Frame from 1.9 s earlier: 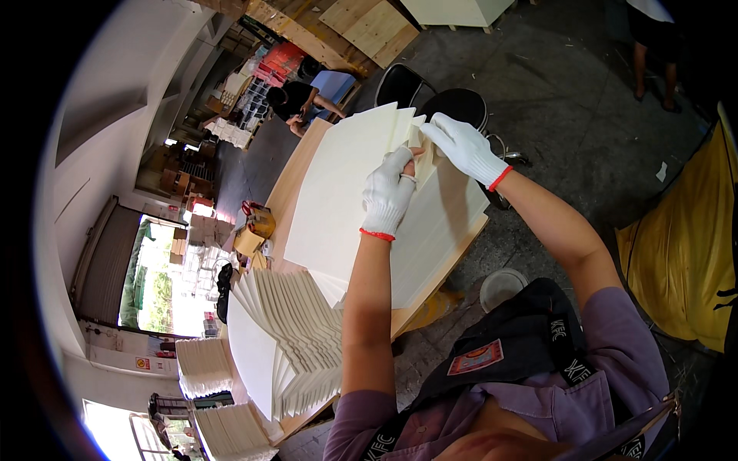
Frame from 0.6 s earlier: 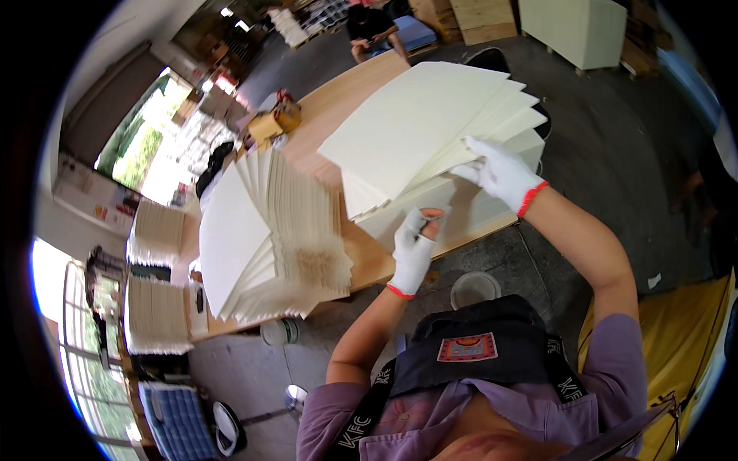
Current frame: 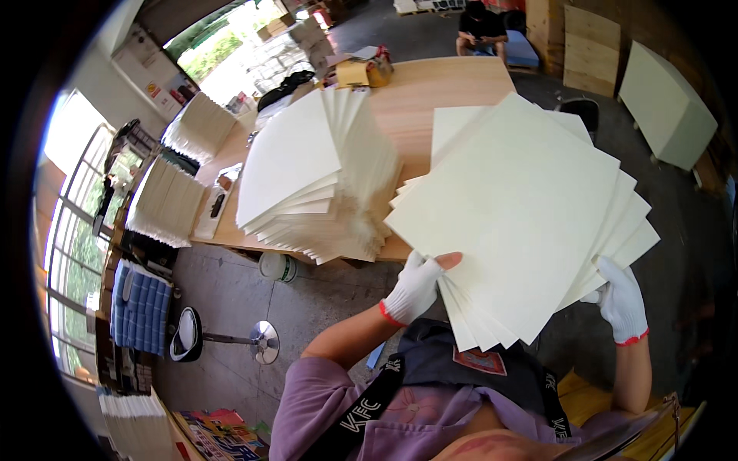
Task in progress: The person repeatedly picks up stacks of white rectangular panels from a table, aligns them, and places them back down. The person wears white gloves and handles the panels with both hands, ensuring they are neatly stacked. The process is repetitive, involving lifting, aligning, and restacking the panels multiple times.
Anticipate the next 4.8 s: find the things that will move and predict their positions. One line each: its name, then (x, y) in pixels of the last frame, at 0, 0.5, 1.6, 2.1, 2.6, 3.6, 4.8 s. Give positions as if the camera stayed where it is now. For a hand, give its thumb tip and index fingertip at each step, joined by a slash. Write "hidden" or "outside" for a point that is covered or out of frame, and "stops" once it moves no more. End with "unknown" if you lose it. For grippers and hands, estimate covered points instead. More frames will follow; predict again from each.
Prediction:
fanned bunch of white sheets: (519, 219) (269, 104) (308, 159) (298, 166) (261, 175) (219, 185) (194, 167)
tall pile of staggered white sheets: (323, 179) (323, 179) (376, 222) (393, 210) (356, 212) (251, 199) (238, 190)
red-seated stool: hidden hidden hidden hidden hidden (352, 370) (452, 447)
left hand: (451, 253)/(448, 236) (256, 192)/(255, 178) (330, 260)/(354, 258) (338, 284)/(352, 281) (313, 285)/(324, 281) (255, 277)/(262, 272) (385, 272)/(397, 253)
right hand: (598, 257)/(589, 239) (316, 149)/(325, 151) (449, 186)/(441, 188) (497, 236)/(492, 234) (456, 230)/(456, 228) (300, 209)/(305, 200) (478, 414)/(477, 403)

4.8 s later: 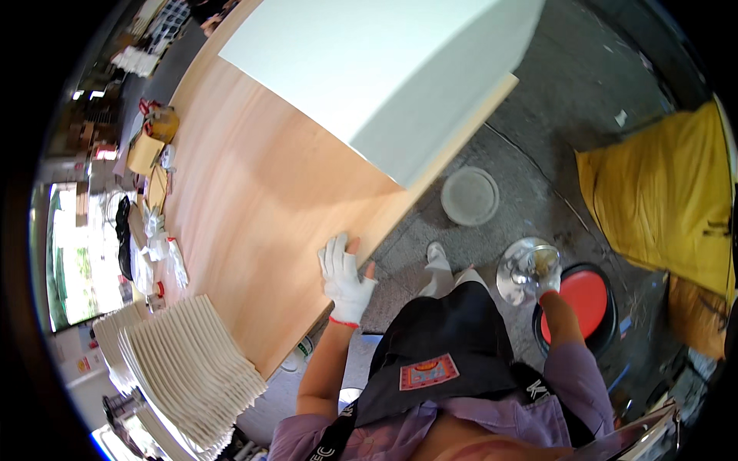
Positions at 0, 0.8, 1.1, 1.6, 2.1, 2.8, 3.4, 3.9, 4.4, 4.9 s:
red-seated stool: (579, 305) (555, 283) hidden hidden hidden hidden hidden hidden hidden hidden
left hand: (368, 268)/(356, 243) (380, 268)/(368, 248) (381, 261)/(363, 248) (338, 241)/(317, 235) (312, 170)/(260, 149) outside outside outside outside outside
right hand: (562, 261)/(549, 253) (506, 236)/(511, 234) (515, 216)/(519, 212) (514, 173)/(516, 169) (528, 117)/(524, 125) (548, 145)/(545, 150) outside outside outside outside

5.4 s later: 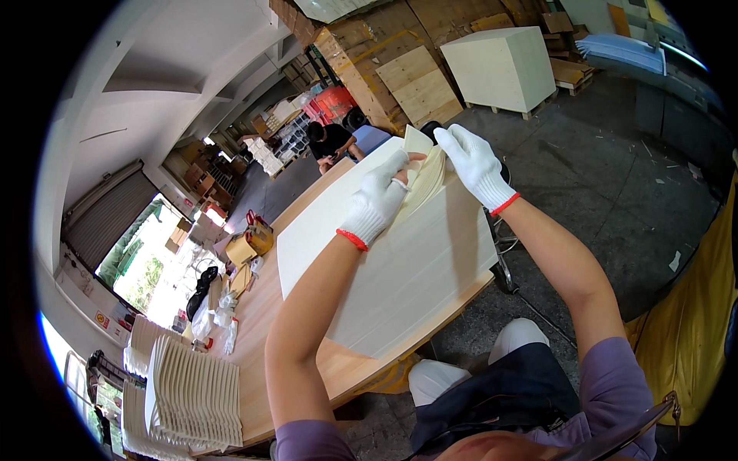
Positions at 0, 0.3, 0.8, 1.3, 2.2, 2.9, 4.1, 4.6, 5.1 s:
left hand: (409, 178)/(413, 156) (425, 185)/(415, 165) (412, 173)/(414, 160) (424, 183)/(415, 166) (427, 187)/(418, 166) (417, 184)/(422, 157) (418, 173)/(421, 152) (426, 180)/(424, 162) (430, 184)/(426, 166)
right hand: (439, 129)/(449, 149) (440, 130)/(450, 148) (438, 130)/(449, 149) (439, 131)/(450, 150) (439, 133)/(447, 148) (443, 168)/(470, 171) (442, 135)/(452, 156) stops

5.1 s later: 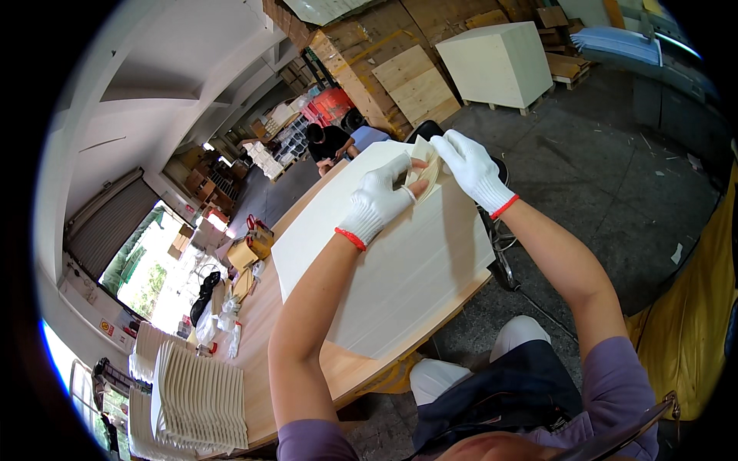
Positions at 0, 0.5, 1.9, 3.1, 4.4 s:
right hand: (436, 137)/(446, 154) (436, 139)/(446, 154) (434, 136)/(441, 153) (436, 140)/(449, 156) (446, 154)/(468, 163)

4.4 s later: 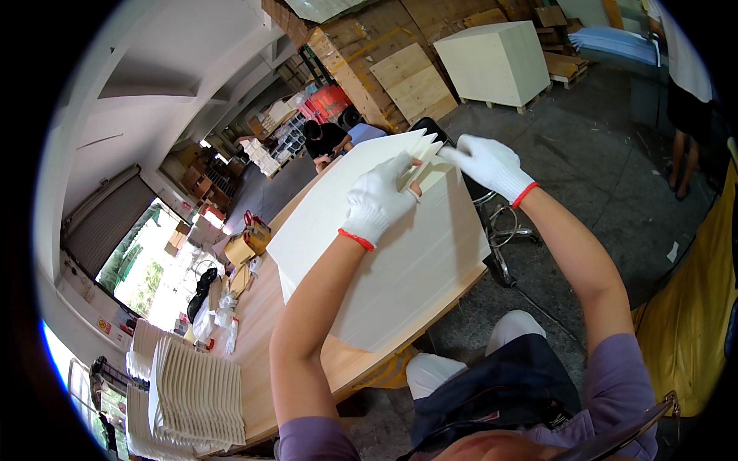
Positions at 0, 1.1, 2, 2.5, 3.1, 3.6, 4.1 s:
left hand: (416, 185)/(417, 160) (425, 177)/(416, 160) (424, 176)/(422, 163) (420, 170)/(423, 157) (418, 172)/(423, 160) (428, 180)/(430, 160) (426, 184)/(425, 158)
right hand: (443, 149)/(465, 158) (437, 136)/(442, 149) (437, 137)/(446, 150) (438, 136)/(448, 153) (437, 139)/(450, 154) (437, 139)/(450, 152) (418, 141)/(408, 150)

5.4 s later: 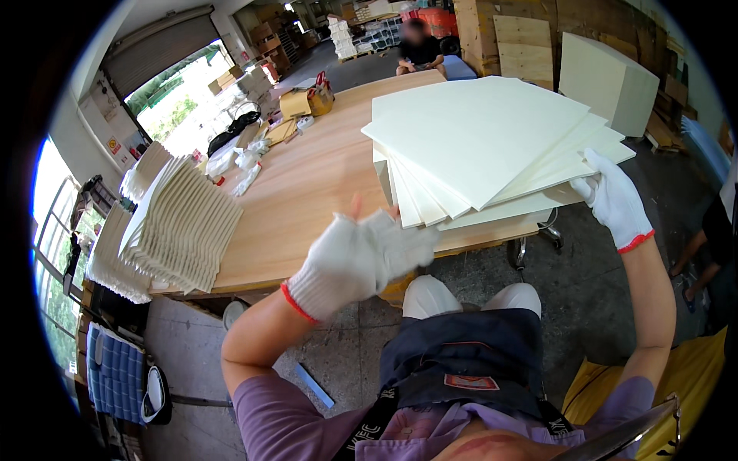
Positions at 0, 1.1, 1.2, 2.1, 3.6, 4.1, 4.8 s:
fanned bunch of white sheets: (479, 144) (264, 127) (263, 147) (300, 228) (323, 231) stops
thin batch of white sheets: (542, 173) (479, 155) (479, 150) (470, 156) (473, 117) (471, 116) (461, 121)
left hand: (356, 185)/(415, 204) (241, 184)/(247, 172) (251, 209)/(251, 201) (292, 272)/(296, 263) (382, 170)/(368, 135) (380, 170)/(365, 148) (427, 82)/(414, 81)
right hand: (592, 149)/(578, 145) (450, 128)/(451, 117) (451, 128)/(453, 116) (450, 131)/(451, 115) (566, 153)/(571, 110) (574, 150)/(578, 139) (498, 160)/(487, 127)

